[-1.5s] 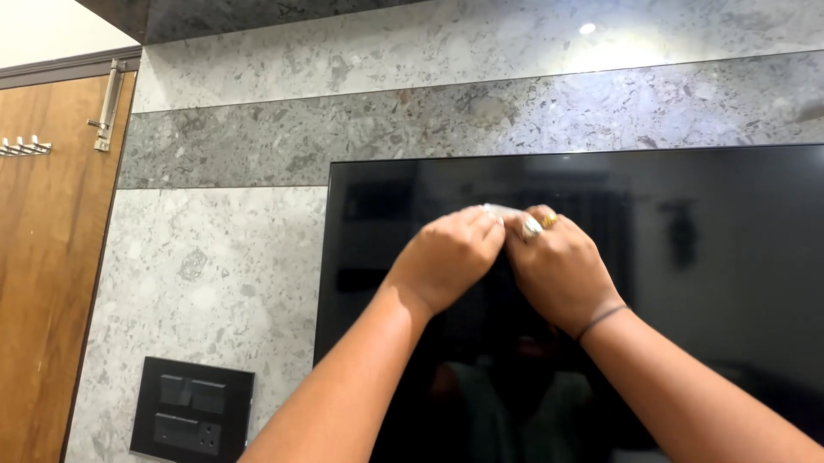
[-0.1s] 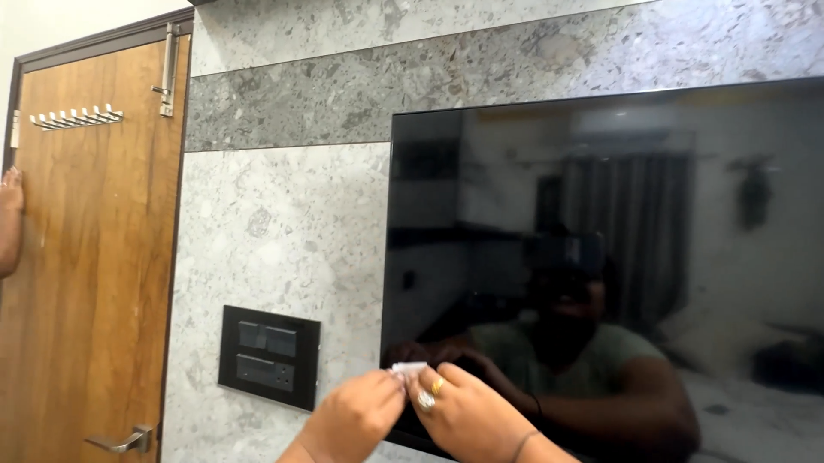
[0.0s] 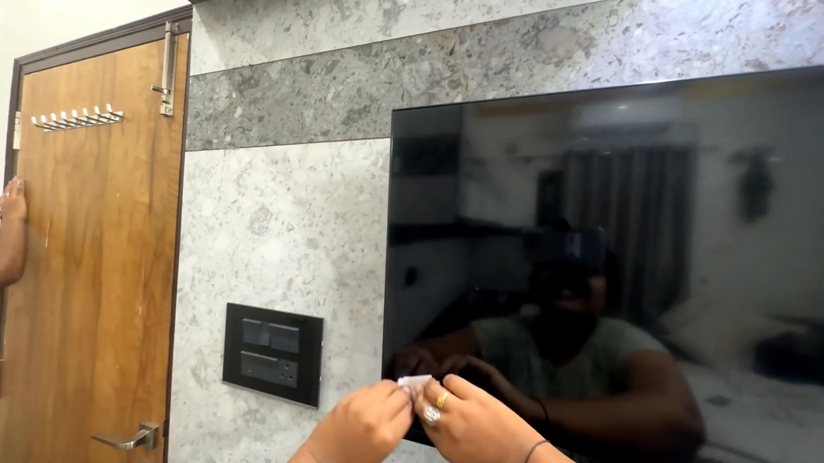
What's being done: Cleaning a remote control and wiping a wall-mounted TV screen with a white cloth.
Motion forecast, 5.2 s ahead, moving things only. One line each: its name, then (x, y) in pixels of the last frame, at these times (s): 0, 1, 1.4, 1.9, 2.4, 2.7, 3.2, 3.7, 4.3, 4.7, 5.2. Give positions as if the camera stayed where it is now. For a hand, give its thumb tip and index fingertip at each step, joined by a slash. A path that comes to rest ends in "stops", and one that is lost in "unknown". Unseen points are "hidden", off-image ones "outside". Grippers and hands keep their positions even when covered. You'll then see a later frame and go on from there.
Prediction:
small folded white cloth: (413, 383) (538, 287) (596, 284) (627, 366) (443, 422) (487, 458) outside (733, 346) (511, 386) (562, 363) (799, 325)
left hand: (398, 419)/(399, 411) (521, 325)/(522, 321) (582, 325)/(583, 312) (609, 412)/(612, 393) (427, 458)/(432, 448) outside outside (718, 395)/(719, 386) (513, 428)/(520, 411) (569, 411)/(574, 390) (791, 379)/(791, 363)
right hand: (436, 432)/(427, 404) (560, 338)/(541, 303) (622, 333)/(601, 299) (648, 422)/(634, 393) outside/(449, 442) outside outside (776, 414)/(736, 368) (552, 443)/(526, 391) (604, 420)/(579, 371) outside/(809, 355)

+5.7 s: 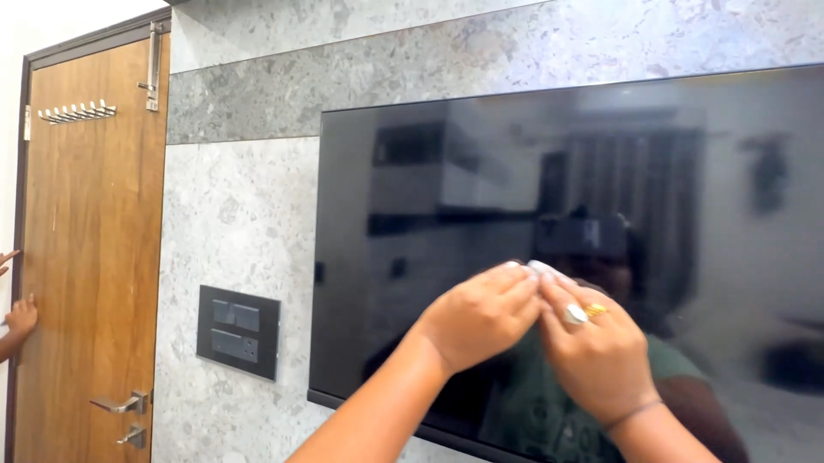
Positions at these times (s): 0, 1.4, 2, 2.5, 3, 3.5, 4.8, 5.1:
small folded white cloth: (539, 269) (727, 310) (579, 310) (737, 281) outside (652, 246) outside (661, 457)
left hand: (522, 313)/(534, 289) (700, 353)/(709, 326) (573, 355)/(578, 332) (718, 322)/(721, 298) (807, 193)/(817, 182) (628, 282)/(636, 267) outside outside
right hand: (544, 316)/(541, 294) (736, 352)/(728, 331) (611, 352)/(585, 323) (738, 331)/(737, 305) outside (656, 277)/(649, 269) outside outside

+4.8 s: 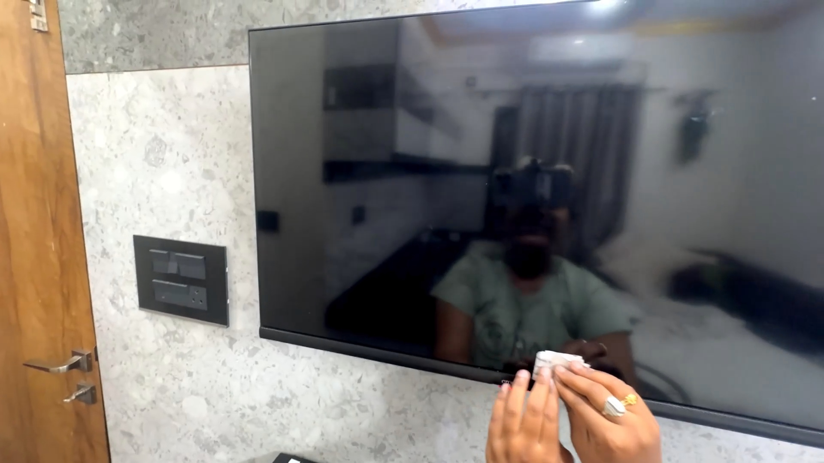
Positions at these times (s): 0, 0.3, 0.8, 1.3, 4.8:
small folded white cloth: (558, 364) (561, 357) (616, 363) (654, 365) (628, 217)
left hand: (548, 417)/(547, 377) (550, 430)/(547, 371) (606, 448)/(598, 386) (647, 423)/(637, 374) (586, 268)/(607, 238)
right hand: (568, 387)/(560, 377) (566, 382)/(560, 369) (617, 399)/(619, 388) (658, 391)/(660, 383) (656, 256)/(645, 253)

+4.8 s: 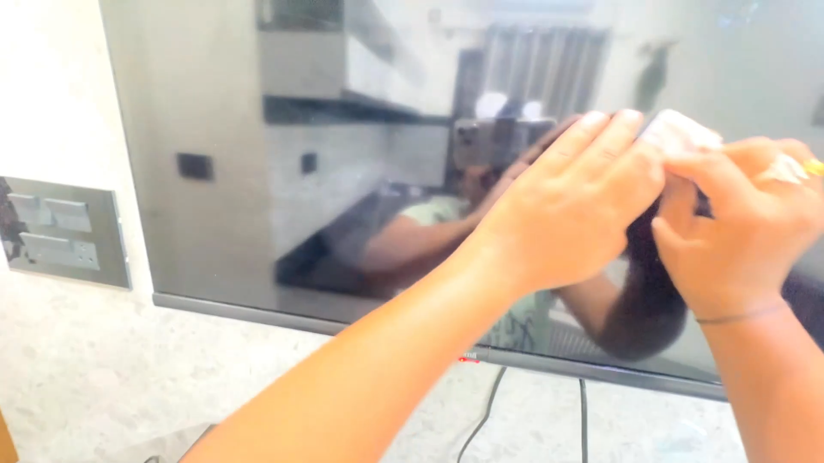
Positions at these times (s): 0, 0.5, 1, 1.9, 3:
small folded white cloth: (678, 135) hidden hidden (592, 156) (612, 122)
left hand: (618, 206)/(656, 161) (561, 39)/outside unknown

